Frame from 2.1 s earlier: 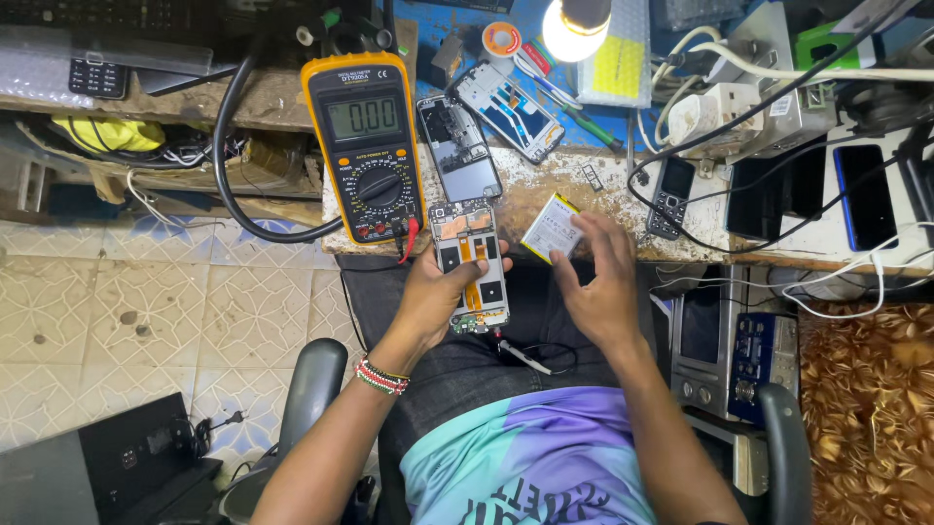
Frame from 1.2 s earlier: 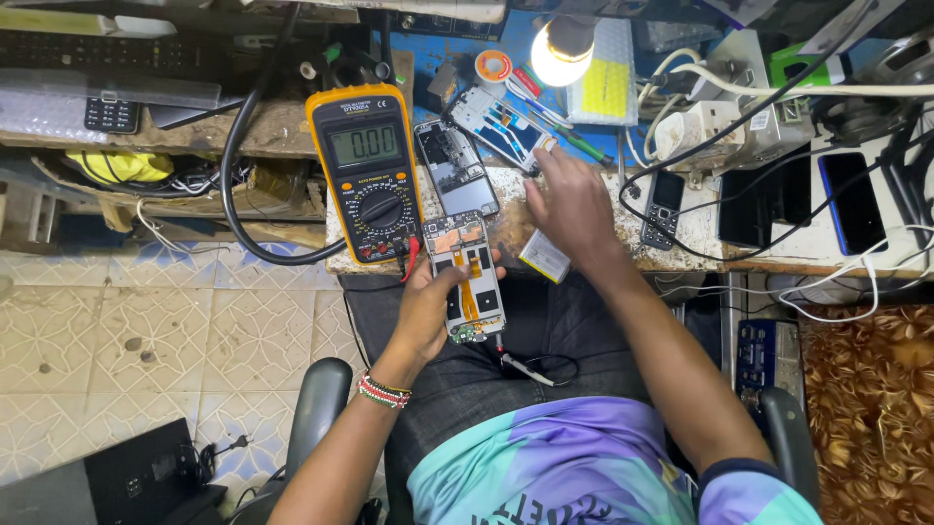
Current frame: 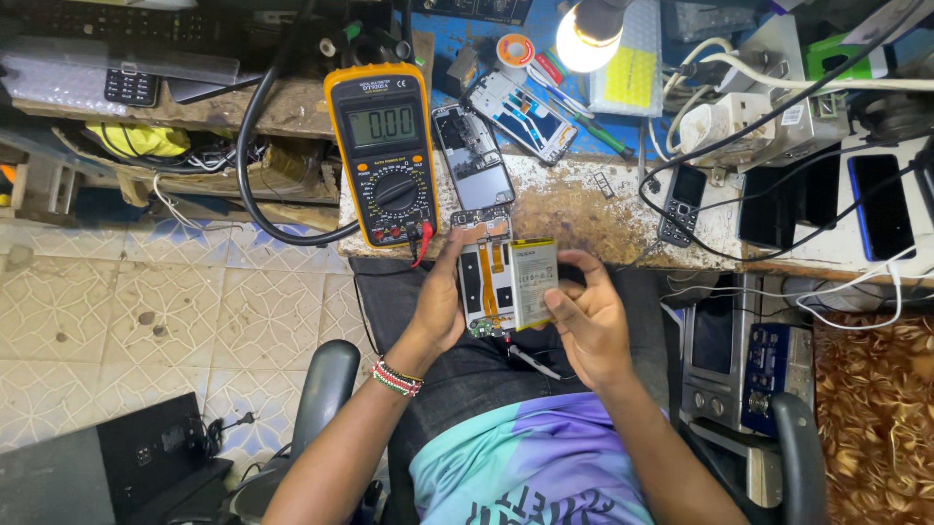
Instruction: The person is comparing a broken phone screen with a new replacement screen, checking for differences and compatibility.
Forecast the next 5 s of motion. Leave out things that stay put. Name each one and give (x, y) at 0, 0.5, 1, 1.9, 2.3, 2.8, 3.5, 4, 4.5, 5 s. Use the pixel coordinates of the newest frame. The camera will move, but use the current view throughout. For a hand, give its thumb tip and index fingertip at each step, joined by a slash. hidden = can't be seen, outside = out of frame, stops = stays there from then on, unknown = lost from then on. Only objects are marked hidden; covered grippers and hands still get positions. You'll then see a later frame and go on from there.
white phone battery with yellow edges: (534, 284) (500, 296) (499, 301) (500, 291) (502, 289) (499, 291) (488, 292) (480, 289) (484, 285) (499, 286)
phone screen assembly with orange flex cable: (521, 114) (521, 114) (521, 114) (521, 114) (521, 114) (521, 114) (519, 113) (520, 112) (579, 233) (579, 280)
left hand: (462, 237)/(492, 237) (461, 238)/(511, 243) (471, 243)/(515, 253) (507, 267)/(515, 252) (516, 272)/(518, 253) (515, 274)/(517, 255) (514, 269)/(506, 262) (507, 267)/(499, 257) (498, 262)/(497, 248) (519, 287)/(516, 255)
right hand: (550, 301)/(559, 260) (510, 313)/(519, 286) (520, 306)/(520, 278) (512, 299)/(554, 252) (518, 287)/(525, 256) (524, 291)/(520, 268) (526, 168)/(548, 121) (537, 157)/(542, 135) (592, 270)/(588, 244) (585, 303)/(548, 286)

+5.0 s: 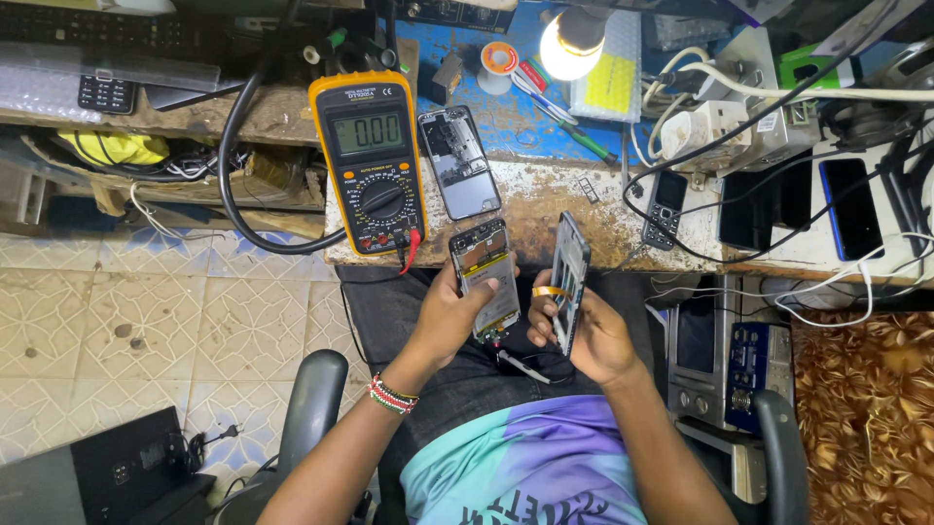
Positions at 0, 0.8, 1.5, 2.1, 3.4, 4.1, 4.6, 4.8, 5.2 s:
opened phone body with circuit board: (486, 280) (484, 297) (480, 303) (483, 292) (489, 286) stops
white phone battery with yellow edges: (490, 290) (490, 309) (486, 315) (493, 307) hidden hidden hidden hidden hidden
phone screen assembly with orange flex cable: (569, 283) (645, 269) (597, 274) (532, 264) (525, 272) stops
left hand: (509, 291)/(506, 260) (502, 281)/(508, 258) (499, 273)/(513, 271) (499, 287)/(496, 251) stops
right hand: (575, 306)/(537, 289) (636, 349)/(580, 256) (576, 345)/(546, 267) (512, 320)/(531, 275) (507, 326)/(532, 272) (500, 330)/(536, 270) stops

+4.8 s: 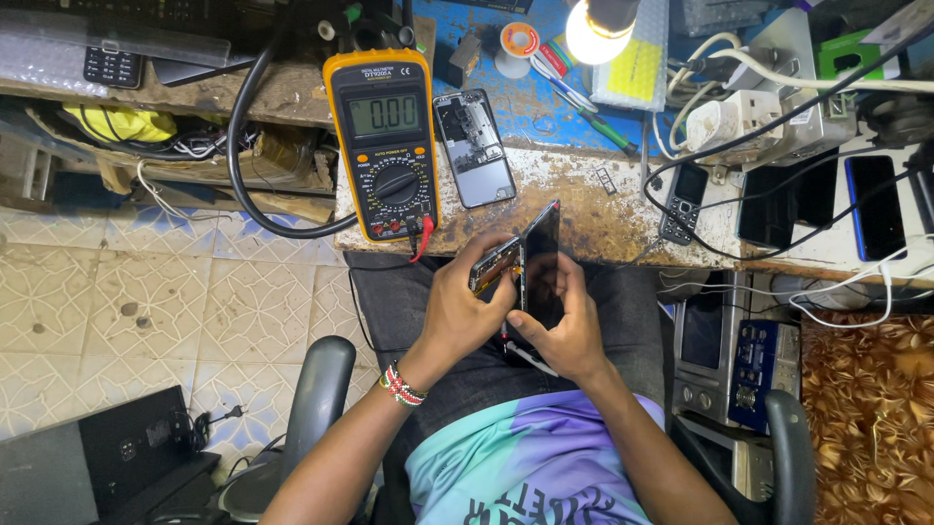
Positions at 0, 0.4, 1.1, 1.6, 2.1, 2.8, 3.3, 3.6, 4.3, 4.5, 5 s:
opened phone body with circuit board: (495, 276) (495, 275) (486, 271) (476, 284) (477, 279) (467, 272) (480, 280) (497, 280) (498, 301) (498, 301) (492, 293)
white phone battery with yellow edges: hidden hidden hidden (482, 298) (483, 294) (475, 290) (487, 295) (491, 303) (501, 320) (501, 320) (495, 311)
left hand: (511, 281)/(514, 240) (512, 279)/(514, 243) (509, 282)/(503, 239) (493, 268)/(502, 245) (500, 268)/(503, 239) (500, 253)/(485, 223) (492, 276)/(506, 248) (510, 279)/(515, 250) (515, 287)/(514, 287) (515, 291)/(515, 293) (520, 283)/(523, 272)
right hand: (510, 320)/(549, 259) (509, 321)/(549, 258) (546, 304)/(526, 274) (590, 285)/(513, 288) (600, 280)/(515, 296) (592, 291)/(504, 311) (529, 314)/(540, 269) (516, 313)/(550, 259) (510, 311)/(547, 260) (510, 311)/(549, 260) (533, 303)/(541, 269)

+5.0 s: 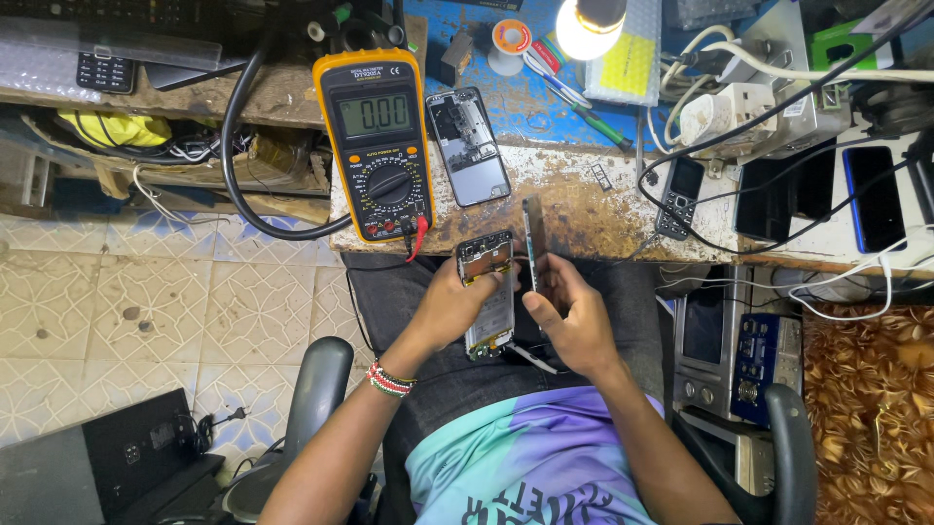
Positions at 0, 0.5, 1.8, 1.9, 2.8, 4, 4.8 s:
opened phone body with circuit board: (487, 292) (463, 272) (486, 298) (487, 299) (496, 283) (485, 295) (486, 298)
white phone battery with yellow edges: (490, 309) (472, 288) (492, 313) (493, 312) hidden (489, 308) (491, 311)
phone screen assembly with orange flex cable: (534, 254) (544, 279) (578, 287) (589, 288) (554, 293) (592, 293) (594, 304)
left hand: (514, 281)/(518, 270) (493, 258)/(484, 225) (519, 281)/(512, 262) (516, 271)/(518, 259) (513, 292)/(528, 255) (499, 283)/(517, 252) (507, 287)/(516, 259)
right hand: (529, 301)/(537, 266) (584, 291)/(508, 318) (529, 320)/(570, 249) (544, 317)/(583, 245) (522, 336)/(544, 279) (623, 313)/(549, 282) (637, 324)/(540, 285)

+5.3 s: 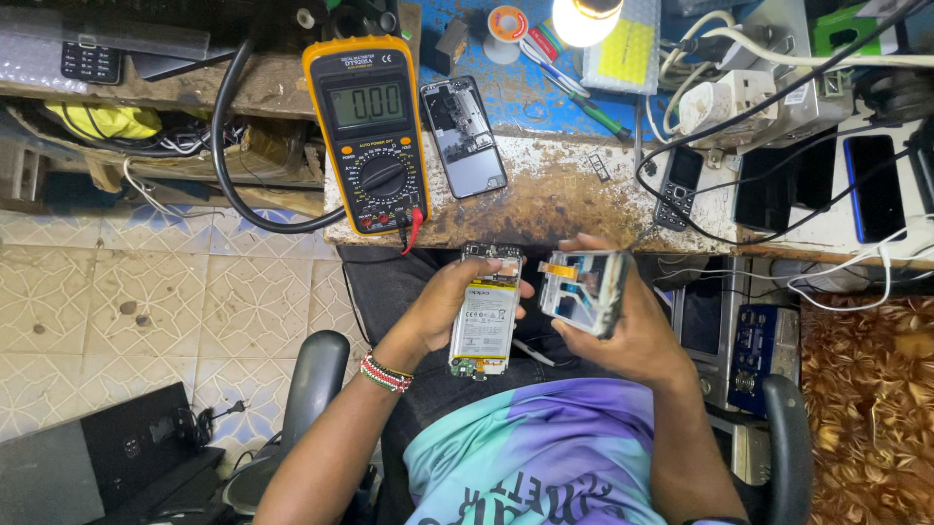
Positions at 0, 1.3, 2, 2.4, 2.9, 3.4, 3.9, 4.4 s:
opened phone body with circuit board: (486, 309) (487, 296) (491, 283) (489, 285) (479, 293) (480, 296) (487, 303) (488, 313)
white phone battery with yellow edges: (485, 321) (487, 310) (500, 300) (496, 301) (485, 304) (483, 307) (485, 316) (485, 329)
phone screen assembly with orange flex cable: (584, 290) (565, 281) (556, 290) (561, 288) (565, 288) (563, 288) (575, 288) (560, 304)
left hand: (506, 273)/(526, 283) (528, 284)/(527, 275) (503, 279)/(519, 239) (510, 278)/(515, 247) (488, 261)/(514, 245) (485, 257)/(516, 244) (505, 270)/(521, 270) (513, 308)/(534, 294)
right hand: (559, 338)/(580, 250) (551, 336)/(568, 249) (529, 341)/(560, 264) (547, 335)/(564, 265) (576, 306)/(552, 267) (586, 297)/(542, 271) (545, 343)/(585, 253) (558, 330)/(542, 276)

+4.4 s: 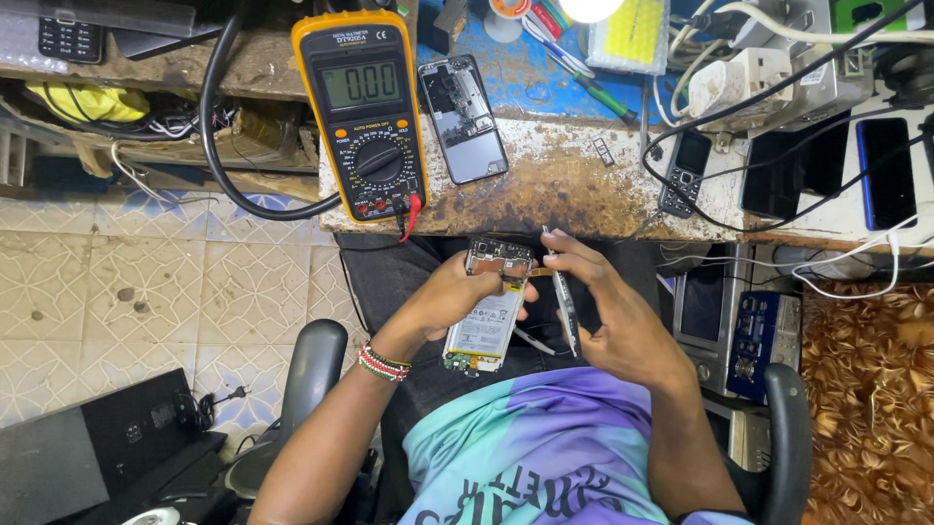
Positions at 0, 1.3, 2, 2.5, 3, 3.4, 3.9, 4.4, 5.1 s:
opened phone body with circuit board: (487, 303) (495, 266) stops
phone screen assembly with orange flex cable: (562, 295) (540, 279) (547, 277) (550, 275) (547, 276) (545, 277) stops
left hand: (513, 298)/(535, 283) (507, 275)/(521, 235) (510, 280)/(524, 238) (515, 277)/(521, 237) (511, 273)/(522, 236) stops
right hand: (560, 321)/(544, 266) (514, 321)/(560, 249) (513, 327)/(557, 253) (507, 331)/(548, 255) (504, 331)/(545, 258) stops

